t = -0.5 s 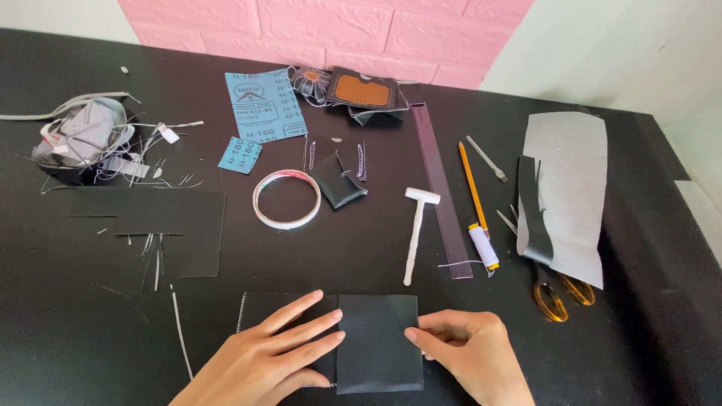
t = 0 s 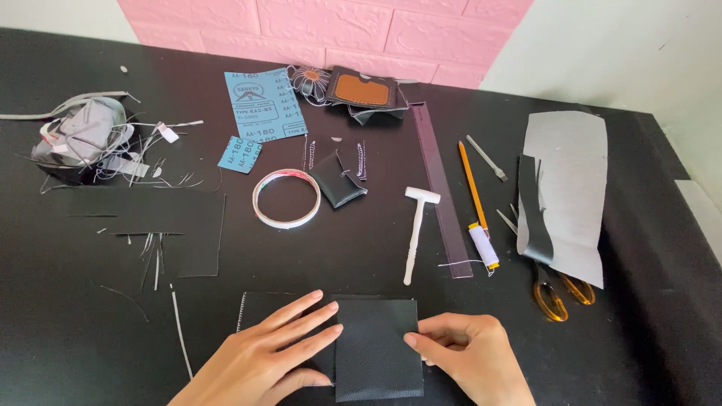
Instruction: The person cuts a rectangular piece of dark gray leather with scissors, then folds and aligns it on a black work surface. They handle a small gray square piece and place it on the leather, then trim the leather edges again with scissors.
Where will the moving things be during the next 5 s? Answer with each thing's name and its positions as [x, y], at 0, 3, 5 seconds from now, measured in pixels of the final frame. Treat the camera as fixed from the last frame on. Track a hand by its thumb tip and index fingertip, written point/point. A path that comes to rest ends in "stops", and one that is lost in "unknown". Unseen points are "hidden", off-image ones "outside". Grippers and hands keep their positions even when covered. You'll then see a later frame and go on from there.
left hand: [327, 379]/[341, 331] [352, 380]/[349, 314] [352, 382]/[347, 311]

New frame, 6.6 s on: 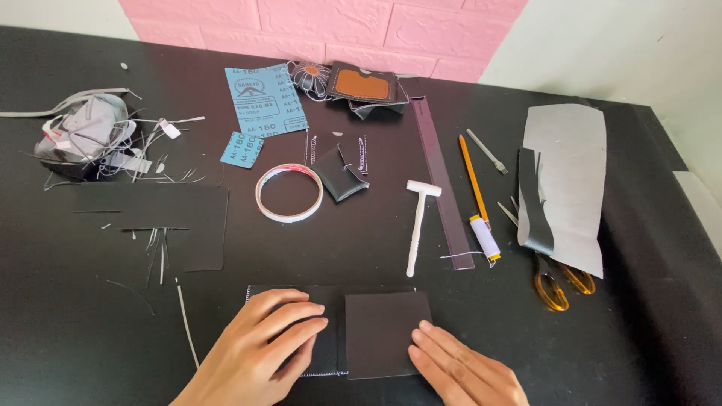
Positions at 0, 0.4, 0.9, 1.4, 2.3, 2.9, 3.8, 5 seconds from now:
left hand: [314, 335]/[326, 324] [301, 336]/[339, 309] [316, 333]/[344, 302] [333, 339]/[347, 317] [329, 341]/[352, 326] stops
right hand: [412, 395]/[408, 352] outside/[396, 350] [399, 395]/[393, 350] [406, 389]/[395, 349] [404, 393]/[394, 350] [399, 405]/[389, 354] stops

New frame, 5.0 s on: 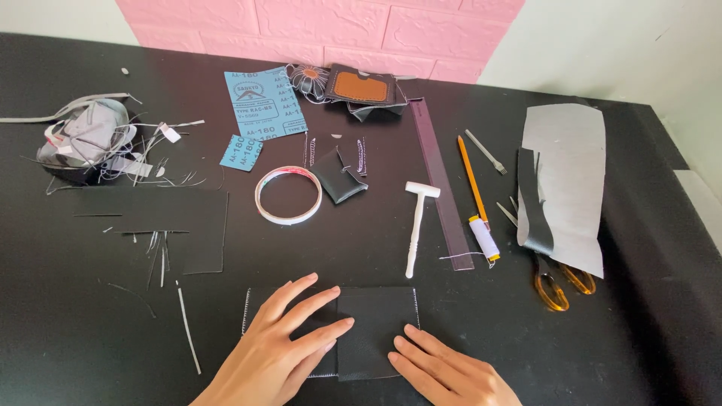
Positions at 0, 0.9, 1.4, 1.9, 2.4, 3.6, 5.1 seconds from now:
left hand: [328, 342]/[351, 324] [326, 342]/[349, 324] [389, 395]/[367, 327] [369, 338]/[371, 339] [373, 352]/[352, 319] outside/[371, 329] [384, 400]/[373, 337]
right hand: outside/[388, 355] outside/[388, 355] [402, 384]/[388, 356] [406, 384]/[392, 355] [408, 361]/[400, 327] [410, 357]/[398, 328] [410, 322]/[405, 296]

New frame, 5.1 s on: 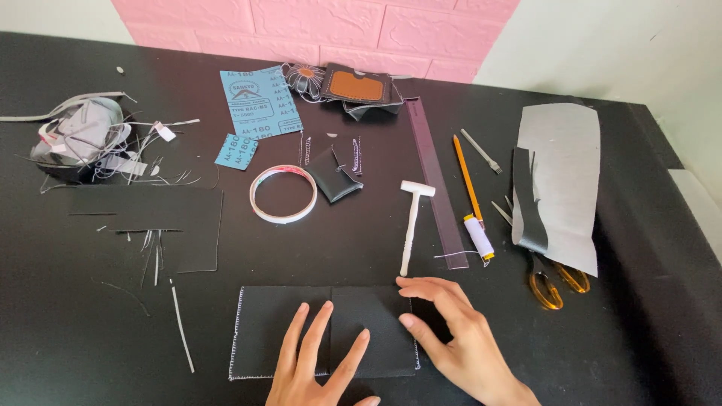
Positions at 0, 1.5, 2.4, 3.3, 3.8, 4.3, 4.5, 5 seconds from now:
left hand: [380, 397]/[370, 335] [382, 402]/[366, 326] [384, 399]/[358, 322] [356, 390]/[328, 299] [333, 400]/[353, 298] [335, 394]/[350, 318] stops
right hand: [406, 320]/[401, 294] [408, 364]/[402, 324] stops

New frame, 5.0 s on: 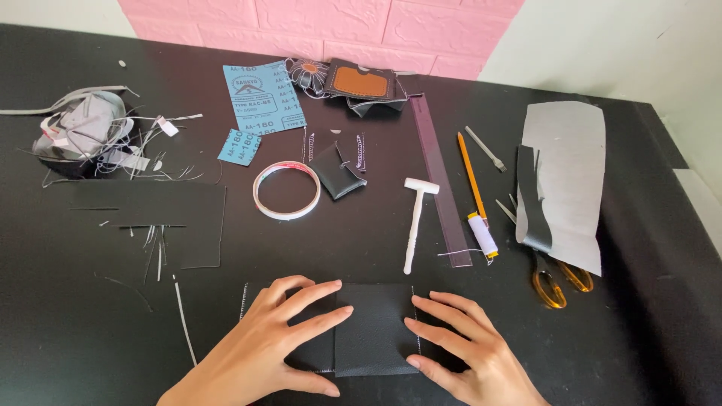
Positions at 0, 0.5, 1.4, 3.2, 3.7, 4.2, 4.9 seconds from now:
dark gray square leather piece: [376, 329] [379, 333] [372, 328] [326, 225] [294, 219] [263, 213] [273, 220]
scissors with amber handles: [541, 263] [541, 263] [541, 263] [544, 262] [493, 279] [447, 294] [356, 299]
left hand: [337, 390]/[353, 312] [353, 373]/[346, 316] [351, 310]/[364, 285] [312, 258]/[319, 233] [295, 251]/[289, 215] [286, 255]/[263, 214] [298, 265]/[271, 207]
right hand: [412, 362]/[406, 323] [411, 364]/[408, 326] [465, 266]/[464, 249] [560, 299]/[575, 290] unknown

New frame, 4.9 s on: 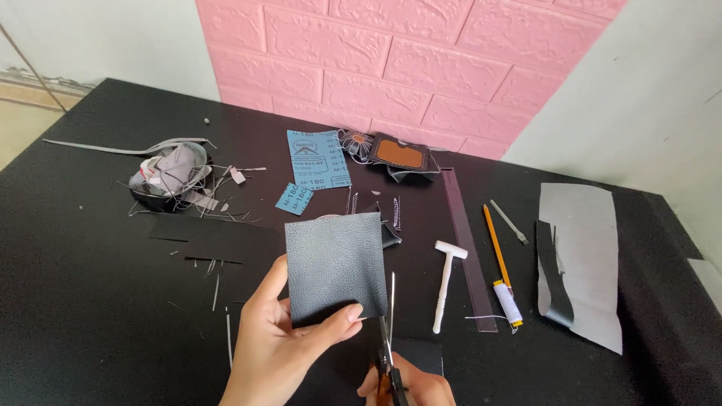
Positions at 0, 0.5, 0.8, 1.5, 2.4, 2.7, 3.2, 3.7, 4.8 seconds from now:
dark gray square leather piece: [336, 268] [341, 275] [342, 275] [341, 278] [342, 280] [343, 281] [337, 280] [331, 279] [355, 299]
scissors with amber handles: [387, 352] [387, 349] [388, 351] [388, 353] [390, 356] [389, 355] [388, 350] [387, 343] [403, 345]
left hand: [356, 311]/[333, 257] [363, 318]/[338, 261] [364, 319]/[340, 263] [363, 321]/[341, 262] [363, 321]/[347, 272] [365, 323]/[349, 272] [362, 323]/[343, 263] [361, 323]/[338, 251] [381, 341]/[369, 280]
right hand: [371, 390]/[365, 394] [364, 387]/[367, 395] [360, 387]/[369, 396] [379, 384]/[372, 401] [360, 391]/[368, 394] [370, 387]/[369, 395] [360, 383]/outside [375, 391]/outside [374, 384]/[370, 381]

